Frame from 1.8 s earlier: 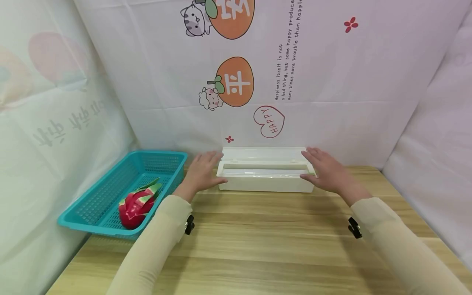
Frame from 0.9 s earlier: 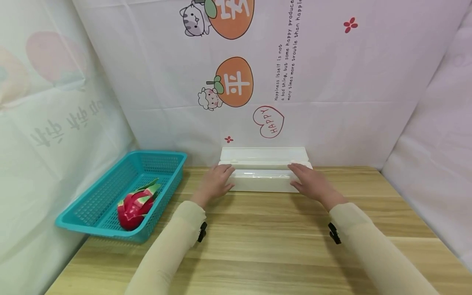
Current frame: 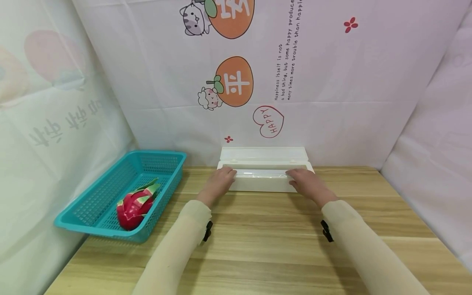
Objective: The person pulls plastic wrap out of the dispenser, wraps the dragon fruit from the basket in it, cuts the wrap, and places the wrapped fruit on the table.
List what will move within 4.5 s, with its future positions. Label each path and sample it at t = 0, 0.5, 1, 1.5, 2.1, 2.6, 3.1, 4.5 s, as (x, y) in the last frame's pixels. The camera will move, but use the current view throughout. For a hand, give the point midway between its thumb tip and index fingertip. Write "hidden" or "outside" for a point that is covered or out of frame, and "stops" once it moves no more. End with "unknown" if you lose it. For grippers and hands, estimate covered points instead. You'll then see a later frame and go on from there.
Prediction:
left hand: (240, 176) (240, 176) (237, 175) (235, 174) (235, 174) (235, 173) (236, 173) (233, 168)
right hand: (293, 178) (292, 178) (294, 176) (295, 174) (298, 175) (298, 174) (299, 173) (305, 168)

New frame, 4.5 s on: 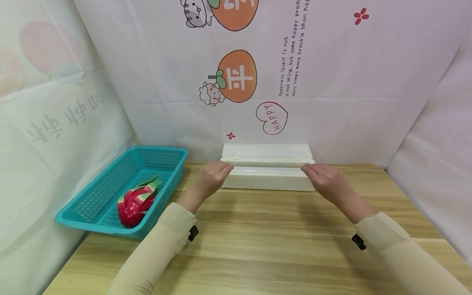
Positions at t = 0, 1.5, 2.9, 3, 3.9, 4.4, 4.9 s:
clear plastic wrap: (267, 170) (268, 166) (270, 164) (271, 164) (273, 173) (271, 182) (270, 194)
left hand: (235, 166) (229, 161) (222, 156) (223, 156) (227, 170) (227, 184) (227, 201)
right hand: (310, 168) (322, 161) (335, 157) (336, 157) (341, 176) (334, 184) (332, 208)

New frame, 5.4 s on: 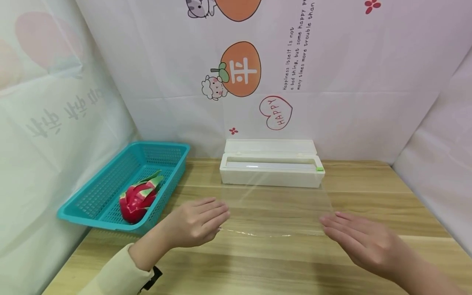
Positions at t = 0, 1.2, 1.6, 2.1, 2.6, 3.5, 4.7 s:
clear plastic wrap: (274, 206) (274, 219) stops
left hand: (230, 219) (237, 249) (237, 254) stops
right hand: (336, 231) (326, 264) (322, 269) (319, 272) (315, 271) (313, 268) (319, 245)

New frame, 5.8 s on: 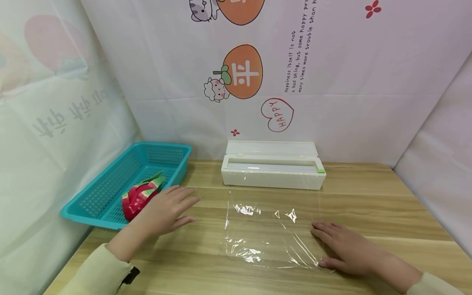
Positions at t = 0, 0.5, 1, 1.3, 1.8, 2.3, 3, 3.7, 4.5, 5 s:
red and green dragon fruit: (141, 199) (141, 199) (141, 199) (141, 199) (141, 199) (142, 199) (142, 198) (143, 195) (141, 185) (139, 183)
left hand: (204, 209) (174, 188) (159, 185) (148, 185) (147, 189) (150, 192) (151, 193) (151, 193) (146, 186) (146, 185)

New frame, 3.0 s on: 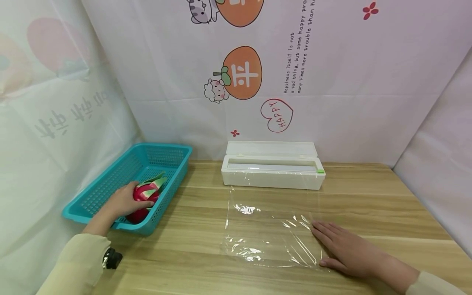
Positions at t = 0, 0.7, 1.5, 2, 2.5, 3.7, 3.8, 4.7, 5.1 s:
red and green dragon fruit: (143, 198) (144, 195) (142, 185) (140, 183) (138, 182) (146, 168) (150, 167) (175, 167) (191, 169)
left hand: (151, 193) (152, 193) (147, 186) (147, 185) (146, 183) (153, 171) (156, 170) (183, 172) (200, 175)

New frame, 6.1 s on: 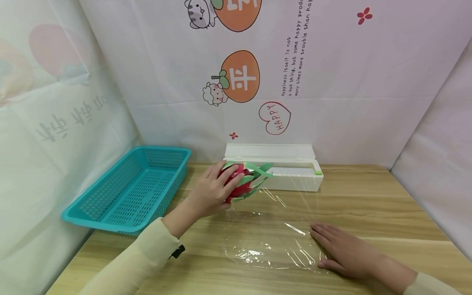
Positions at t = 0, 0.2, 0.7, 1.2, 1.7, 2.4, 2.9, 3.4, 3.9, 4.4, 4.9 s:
red and green dragon fruit: (235, 182) (244, 185) (262, 193) (271, 200) (273, 204) (273, 206) stops
left hand: (243, 188) (251, 193) (268, 198) (278, 206) (279, 207) (279, 210) (280, 210) (283, 213) (283, 216) stops

